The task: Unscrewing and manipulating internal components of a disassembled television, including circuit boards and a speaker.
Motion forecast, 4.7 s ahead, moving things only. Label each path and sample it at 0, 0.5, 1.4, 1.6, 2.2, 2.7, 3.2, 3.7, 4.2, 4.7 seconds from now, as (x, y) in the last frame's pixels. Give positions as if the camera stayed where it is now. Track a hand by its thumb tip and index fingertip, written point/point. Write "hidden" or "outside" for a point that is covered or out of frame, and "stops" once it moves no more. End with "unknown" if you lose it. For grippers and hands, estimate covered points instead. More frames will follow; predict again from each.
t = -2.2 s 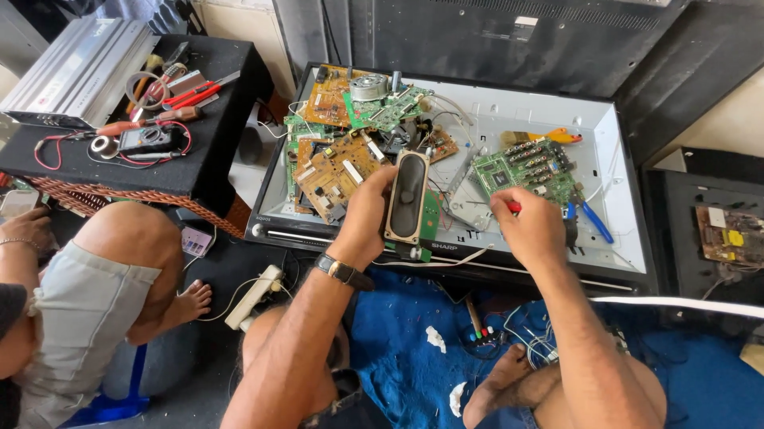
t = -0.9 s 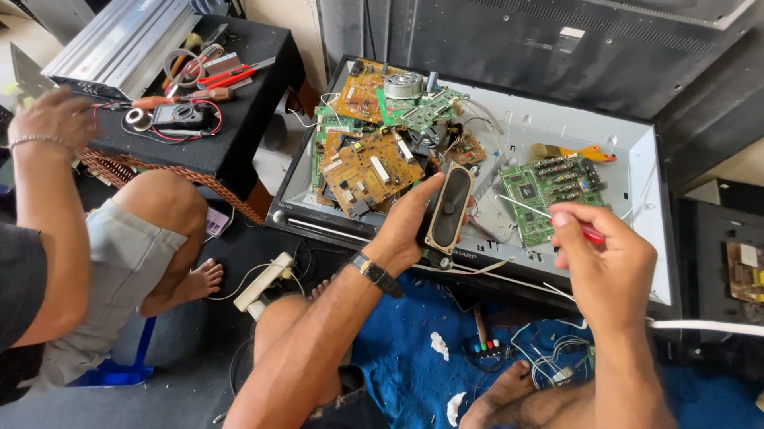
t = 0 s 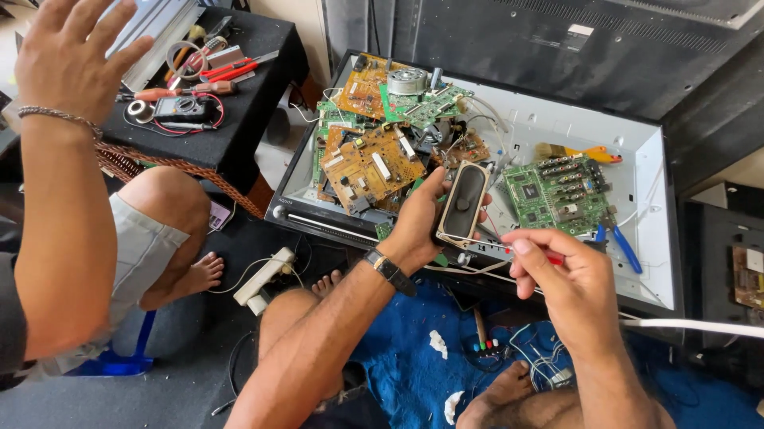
left hand: (436, 169)/(462, 185) (438, 167)/(472, 183) (448, 169)/(479, 180) (449, 171)/(480, 183) (452, 172)/(484, 188) (452, 172)/(484, 188) (452, 171)/(478, 192) stops
right hand: (519, 248)/(503, 241) (518, 245)/(502, 239) (506, 256)/(505, 241) (502, 258)/(503, 244) stops

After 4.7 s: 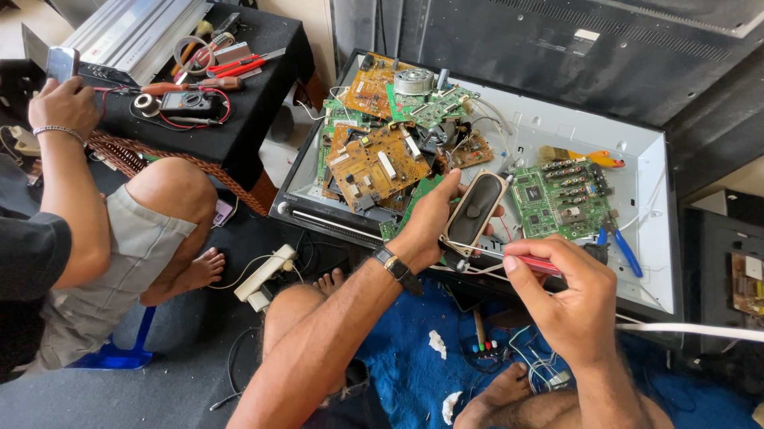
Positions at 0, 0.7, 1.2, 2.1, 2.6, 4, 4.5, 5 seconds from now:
left hand: (453, 171)/(478, 193) (457, 171)/(478, 194) (457, 172)/(483, 194) (457, 171)/(482, 194) (461, 174)/(490, 196) (454, 164)/(486, 198) (461, 168)/(487, 203) (448, 165)/(487, 206)

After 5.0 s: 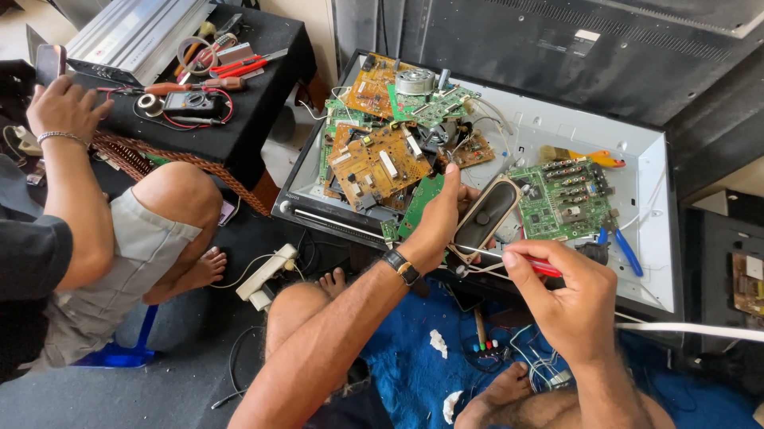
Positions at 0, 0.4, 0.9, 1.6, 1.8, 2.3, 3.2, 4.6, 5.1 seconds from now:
oval TV speaker with attached green circuit board: (486, 216) (483, 215) (484, 216) (482, 215) (483, 215) (483, 215) (480, 213) (470, 206) (467, 206)
left hand: (449, 165)/(488, 206) (447, 165)/(486, 203) (448, 165)/(483, 205) (449, 166)/(483, 205) (450, 167)/(484, 204) (450, 167)/(485, 209) (469, 189)/(478, 203) (458, 181)/(483, 194) (451, 181)/(474, 198)

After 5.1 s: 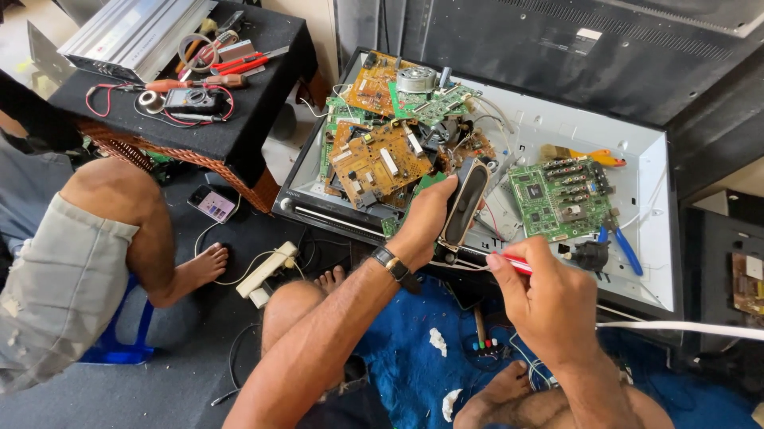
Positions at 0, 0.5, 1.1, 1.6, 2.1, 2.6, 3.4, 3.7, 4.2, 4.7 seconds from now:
oval TV speaker with attached green circuit board: (466, 204) (460, 201) (456, 196) (457, 195) (454, 194) (454, 194) (456, 193) (455, 192) (459, 196) (460, 197)
left hand: (450, 178)/(472, 196) (444, 176)/(465, 189) (438, 171)/(460, 186) (441, 172)/(461, 188) (436, 174)/(448, 174) (433, 171)/(451, 180) (440, 169)/(456, 184) (435, 172)/(451, 175) (440, 175)/(456, 188) (442, 175)/(458, 187)
right hand: (496, 259)/(511, 257) (491, 255)/(508, 266) (484, 263)/(497, 263) (482, 255)/(506, 277) (495, 245)/(508, 261) (488, 249)/(505, 260) (496, 264)/(502, 249) (488, 251)/(504, 262) (490, 260)/(500, 257) (500, 265)/(510, 255)

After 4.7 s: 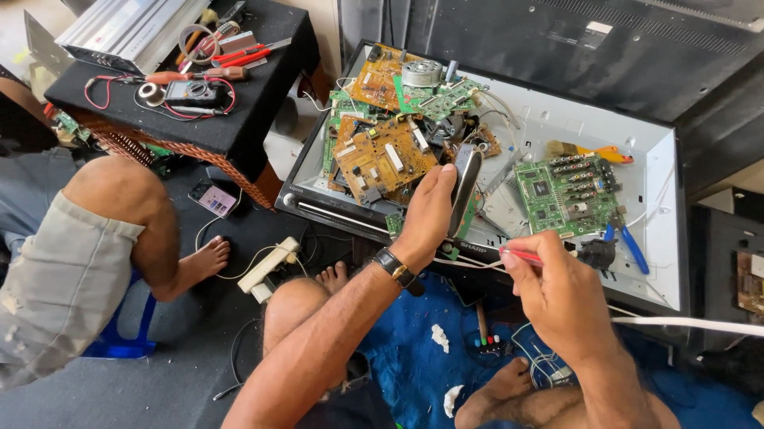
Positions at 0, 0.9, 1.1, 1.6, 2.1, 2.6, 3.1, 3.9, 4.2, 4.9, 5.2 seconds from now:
red-handled screwdriver: (511, 253) (504, 261) (503, 261) (512, 255) (586, 221) (552, 210) (557, 210) (557, 243) (552, 248) (547, 252) (546, 252)
left hand: (448, 170)/(464, 182) (454, 176)/(467, 193) (451, 175)/(465, 189) (447, 172)/(462, 185) (475, 161)/(471, 163) (462, 168)/(476, 181) (462, 171)/(475, 180) (455, 174)/(477, 173) (457, 174)/(482, 173) (453, 169)/(480, 169) (456, 168)/(481, 168)
right hand: (506, 262)/(517, 252) (499, 268)/(506, 255) (494, 265)/(505, 257) (493, 258)/(504, 258) (582, 226)/(585, 218) (542, 215)/(546, 209) (543, 216)/(552, 209) (554, 255)/(555, 239) (548, 258)/(548, 241) stops

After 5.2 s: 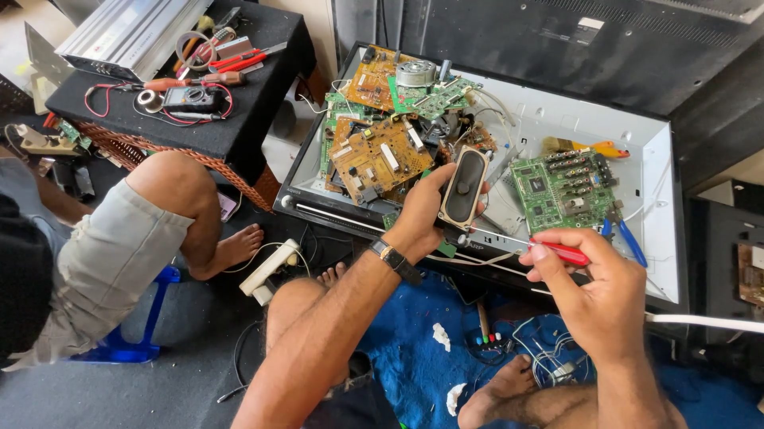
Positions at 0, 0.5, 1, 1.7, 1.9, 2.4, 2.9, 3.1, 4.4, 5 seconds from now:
oval TV speaker with attached green circuit board: (464, 187) (466, 186) (465, 185) (474, 190) (477, 190) (482, 190) (484, 187) (487, 193) (491, 202) (490, 204)
red-handled screwdriver: (541, 247) (542, 248) (543, 248) (562, 238) (565, 236) (573, 233) (587, 231) (588, 234) (584, 245) (584, 241)
left hand: (452, 166)/(476, 166) (470, 175)/(477, 176) (469, 176)/(474, 175) (485, 188)/(488, 181) (487, 195)/(492, 179) (491, 203)/(498, 177) (493, 209)/(502, 170) (497, 219)/(505, 185) (496, 230)/(510, 193) (496, 232)/(510, 195)
right hand: (537, 255)/(538, 239) (537, 259)/(538, 240) (538, 260)/(540, 241) (555, 248)/(560, 231) (560, 245)/(565, 229) (567, 242)/(574, 228) (585, 240)/(591, 229) (587, 245)/(589, 230) (584, 251)/(582, 239) (589, 227)/(581, 243)

